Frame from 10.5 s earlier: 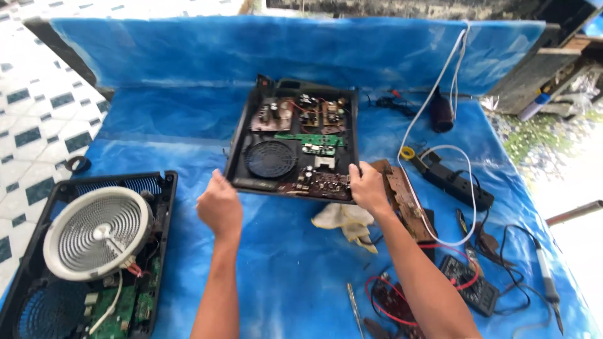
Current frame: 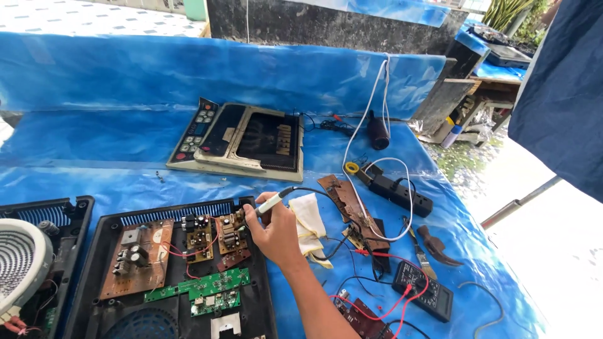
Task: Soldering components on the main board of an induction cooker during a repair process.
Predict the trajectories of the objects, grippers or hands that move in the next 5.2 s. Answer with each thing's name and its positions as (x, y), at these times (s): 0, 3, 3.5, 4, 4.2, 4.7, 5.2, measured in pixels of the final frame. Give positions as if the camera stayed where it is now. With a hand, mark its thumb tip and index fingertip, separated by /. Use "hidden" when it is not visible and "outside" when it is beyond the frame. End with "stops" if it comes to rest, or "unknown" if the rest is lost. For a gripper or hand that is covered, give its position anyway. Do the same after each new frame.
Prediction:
right hand: (247, 207)/(255, 206) (246, 210)/(257, 213) (249, 211)/(255, 216) (251, 218)/(260, 217) (244, 217)/(253, 222) stops

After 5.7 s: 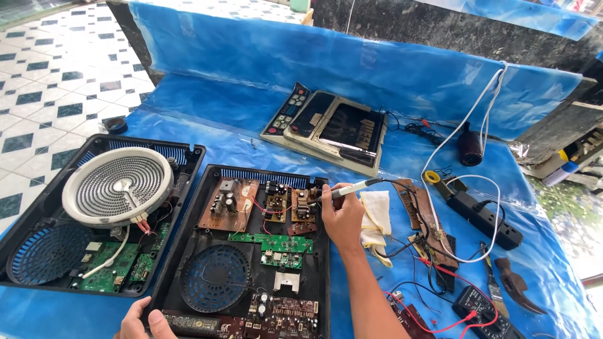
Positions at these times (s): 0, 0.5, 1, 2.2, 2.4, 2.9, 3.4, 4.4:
white-handled soldering iron: (346, 190) (345, 190) (345, 190) (345, 190) (344, 191) (346, 190) (346, 190) (324, 193)
right hand: (323, 189)/(330, 195) (324, 189)/(330, 196) (323, 189)/(329, 196) (323, 188)/(329, 195) (323, 189)/(330, 196) (324, 188)/(330, 195) (325, 188)/(330, 195) (306, 191)/(310, 192)

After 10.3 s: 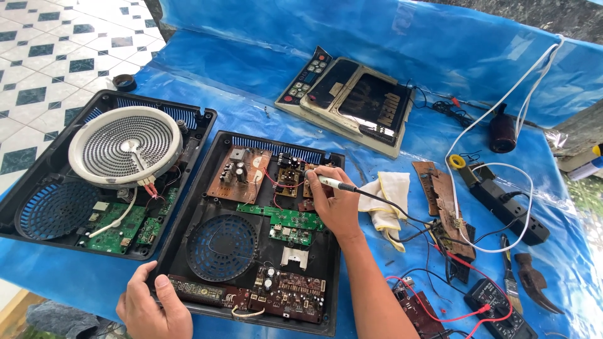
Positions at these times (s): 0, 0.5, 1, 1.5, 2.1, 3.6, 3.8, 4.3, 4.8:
white-handled soldering iron: (328, 181) (328, 180) (328, 180) (328, 180) (327, 180) (327, 165) (308, 163) (299, 152) (327, 135)
right hand: (310, 177)/(311, 175) (310, 177)/(311, 175) (310, 177)/(311, 174) (311, 177)/(311, 173) (310, 177)/(311, 174) (314, 160)/(313, 162) (295, 158)/(296, 172) (286, 147)/(290, 156) (318, 125)/(316, 136)

